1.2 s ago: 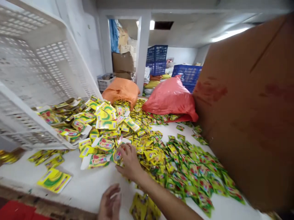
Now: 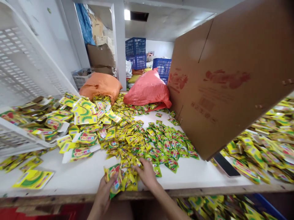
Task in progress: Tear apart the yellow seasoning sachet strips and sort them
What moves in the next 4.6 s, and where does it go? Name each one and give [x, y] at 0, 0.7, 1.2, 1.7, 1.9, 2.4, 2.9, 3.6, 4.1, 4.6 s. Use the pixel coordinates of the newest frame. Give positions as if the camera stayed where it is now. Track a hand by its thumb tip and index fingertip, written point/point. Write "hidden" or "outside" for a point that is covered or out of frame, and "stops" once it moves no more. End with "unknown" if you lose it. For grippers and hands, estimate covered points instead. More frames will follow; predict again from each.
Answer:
small yellow seasoning carton: [114, 178] [124, 179] [134, 177] [145, 176] [144, 175] [145, 179] [145, 177] [145, 178] [147, 178] [146, 180]
bunch of yellow and green sachets: [139, 165] [156, 169] [155, 179] [149, 161] [146, 164] [146, 167] [145, 170] hidden hidden hidden
left hand: [119, 171]/[119, 167] [129, 173]/[130, 171] [142, 175]/[142, 176] [153, 178]/[150, 175] [151, 178]/[150, 177] [152, 180]/[150, 179] [150, 178]/[149, 171] [149, 177]/[150, 167] [146, 172]/[145, 167] [145, 173]/[148, 171]
right hand: [135, 165]/[136, 162] [157, 165]/[159, 169] [159, 180]/[154, 173] [151, 158]/[150, 155] [148, 163]/[145, 163] [148, 171]/[144, 170] [147, 166]/[146, 165] [144, 176]/[145, 178] [153, 172]/[150, 169] [151, 172]/[146, 170]

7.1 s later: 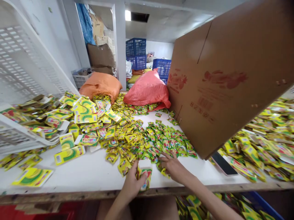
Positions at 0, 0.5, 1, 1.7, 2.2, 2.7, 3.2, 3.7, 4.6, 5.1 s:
small yellow seasoning carton: [145, 176] [148, 173] [143, 169] [146, 174] [146, 174] [147, 172] [147, 173] [149, 175] [148, 176] hidden
bunch of yellow and green sachets: [164, 168] [159, 177] [160, 173] [149, 164] [147, 165] hidden hidden hidden hidden hidden
left hand: [147, 173]/[144, 160] [151, 174]/[148, 160] [149, 171]/[148, 170] [153, 176]/[150, 175] [153, 172]/[151, 170] [151, 173]/[149, 163] [147, 174]/[145, 165] [147, 171]/[147, 167] [146, 167]/[147, 166] [130, 165]/[128, 154]
right hand: [168, 170]/[162, 171] [161, 174]/[160, 174] [158, 169]/[157, 171] [151, 163]/[148, 162] [150, 162]/[149, 161] [154, 169]/[155, 164] [154, 164]/[149, 161] [152, 168]/[149, 166] [151, 165]/[148, 167] unknown

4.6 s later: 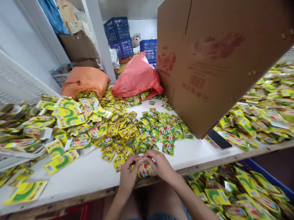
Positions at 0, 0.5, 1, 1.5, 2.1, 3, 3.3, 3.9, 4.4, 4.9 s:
small yellow seasoning carton: [79, 142] [79, 142] [74, 145] [78, 154] [113, 163] [147, 165] [147, 164] [148, 165] [146, 170] [145, 171]
bunch of yellow and green sachets: hidden hidden hidden [115, 165] [168, 147] [148, 157] [146, 158] hidden hidden hidden
left hand: [141, 161]/[143, 160] [124, 162]/[121, 152] [82, 144]/[67, 149] [80, 156]/[75, 155] [116, 162]/[114, 153] [154, 171]/[154, 166] [153, 167]/[152, 158] [153, 169]/[151, 158] [144, 166]/[145, 164] [142, 166]/[145, 164]

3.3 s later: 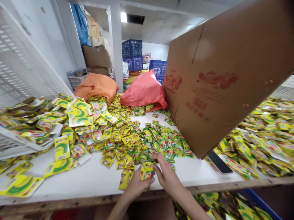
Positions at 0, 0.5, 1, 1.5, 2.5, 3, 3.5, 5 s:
small yellow seasoning carton: [147, 174] [147, 174] [145, 179] [145, 180] hidden hidden hidden hidden
small yellow seasoning carton: [79, 152] [79, 152] [79, 152] [79, 152] [79, 152] [86, 150] [102, 166] [147, 176]
bunch of yellow and green sachets: hidden hidden hidden hidden hidden [136, 183] [159, 161] [161, 171]
left hand: [153, 177]/[152, 168] [153, 179]/[152, 168] [144, 174]/[145, 173] [143, 174]/[146, 172] [91, 163]/[90, 151] [87, 154]/[89, 144] [108, 164]/[104, 157] [155, 175]/[152, 166]
right hand: [154, 165]/[148, 160] [152, 172]/[150, 166] [151, 171]/[146, 170] [150, 175]/[146, 170] unknown

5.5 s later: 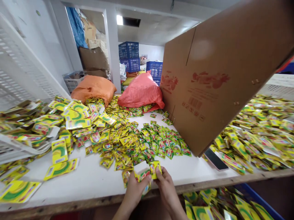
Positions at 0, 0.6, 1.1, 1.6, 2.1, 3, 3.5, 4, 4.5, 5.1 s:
small yellow seasoning carton: [143, 175] [146, 174] [143, 177] [142, 179] [142, 182] [144, 183] hidden hidden hidden hidden
small yellow seasoning carton: [61, 169] [61, 169] [61, 169] [61, 169] [61, 169] [61, 169] [66, 168] [101, 179] [105, 178] [133, 176]
bunch of yellow and green sachets: [155, 169] [148, 168] hidden hidden hidden hidden hidden hidden hidden hidden
bunch of yellow and green sachets: hidden hidden hidden hidden hidden hidden [130, 178] [126, 179] [131, 179] [161, 155]
left hand: [150, 174]/[147, 168] [154, 179]/[154, 174] [149, 178]/[145, 163] [143, 176]/[143, 173] [140, 177]/[142, 176] [134, 178]/[138, 172] [67, 171]/[73, 156] [102, 170]/[103, 163] [105, 172]/[106, 164] [137, 170]/[137, 167]
right hand: [158, 167]/[156, 167] [152, 170]/[147, 170] [148, 175]/[146, 173] [149, 171]/[144, 169] [147, 176]/[143, 172] [154, 179]/[151, 176] unknown

